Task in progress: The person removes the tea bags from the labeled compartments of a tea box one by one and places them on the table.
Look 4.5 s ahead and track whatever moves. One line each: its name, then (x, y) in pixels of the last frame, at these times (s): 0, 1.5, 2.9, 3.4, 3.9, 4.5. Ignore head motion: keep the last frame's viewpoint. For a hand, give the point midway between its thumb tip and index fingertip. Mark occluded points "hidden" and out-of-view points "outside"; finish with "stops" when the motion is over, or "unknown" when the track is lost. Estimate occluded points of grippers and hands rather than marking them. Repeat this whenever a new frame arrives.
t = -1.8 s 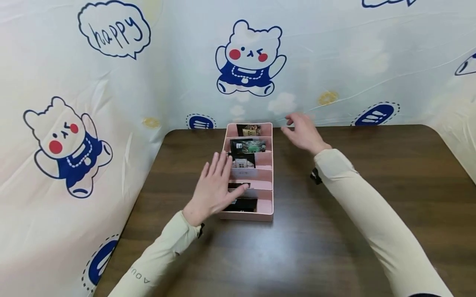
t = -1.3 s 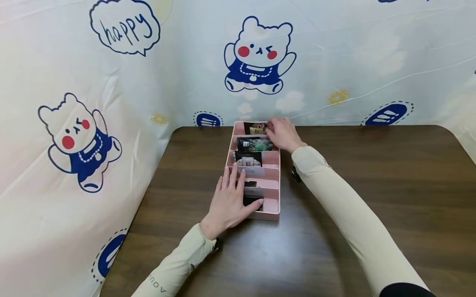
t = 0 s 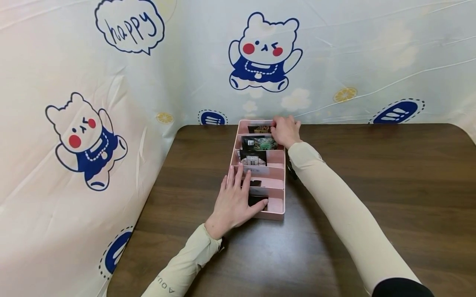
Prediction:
tea bag with pale yellow label: (260, 130) (270, 117) (311, 126) (310, 132) (307, 143) (308, 145)
right hand: (265, 127) (277, 113) (319, 127) (316, 137) (312, 145) (312, 145)

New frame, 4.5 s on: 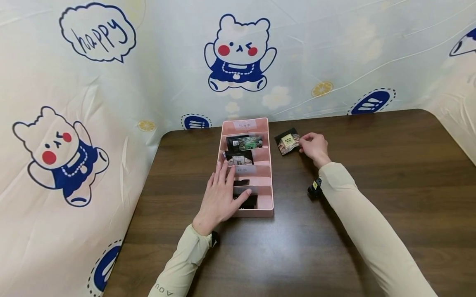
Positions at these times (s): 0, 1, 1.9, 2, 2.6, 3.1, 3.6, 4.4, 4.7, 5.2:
right hand: (294, 141) (286, 150) (283, 141) (279, 137) (254, 138) (252, 139) (251, 141) (253, 139) (257, 135) (260, 125)

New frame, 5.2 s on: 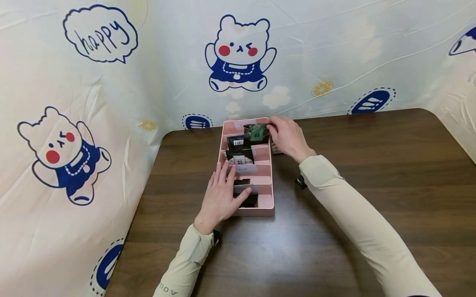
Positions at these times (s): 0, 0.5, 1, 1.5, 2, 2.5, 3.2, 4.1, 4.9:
tea bag with green label: (257, 134) (268, 128) (294, 130) (313, 135) (314, 139) (314, 139) (315, 141) stops
right hand: (260, 125) (272, 118) (298, 119) (317, 125) (317, 128) (316, 127) (316, 129) (318, 130) (280, 127)

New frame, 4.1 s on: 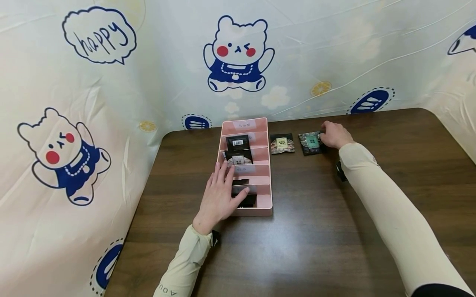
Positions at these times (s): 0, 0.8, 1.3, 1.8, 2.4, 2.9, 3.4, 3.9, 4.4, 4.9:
black tea bag with orange label: (238, 143) (238, 143) (238, 143) (237, 143) (235, 143) (235, 144) (244, 143) (251, 130) (283, 123) (320, 128)
right hand: (317, 130) (279, 127) (245, 137) (239, 138) (236, 138) (237, 137) (245, 137) (256, 124) (289, 118) (326, 124)

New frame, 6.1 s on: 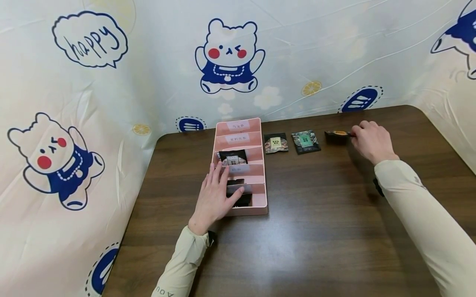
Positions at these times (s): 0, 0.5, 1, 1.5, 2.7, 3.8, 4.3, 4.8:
right hand: (347, 137) (346, 142) (348, 144) (328, 140) (236, 153) (234, 156) (237, 156) (241, 150)

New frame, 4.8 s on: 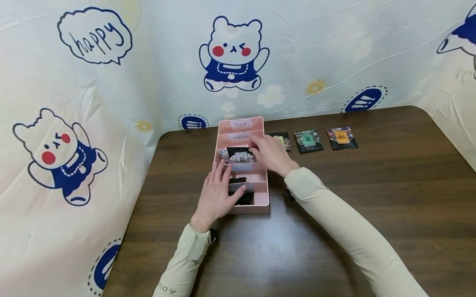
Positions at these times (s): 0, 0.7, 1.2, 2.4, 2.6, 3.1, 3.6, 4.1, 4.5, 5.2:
white and black tea bag: (241, 155) (249, 144) (264, 138) (283, 167) (282, 169) (282, 173) stops
right hand: (244, 149) (253, 136) (269, 129) (285, 154) (284, 156) (283, 160) (284, 162) (283, 164) (284, 163) (278, 151)

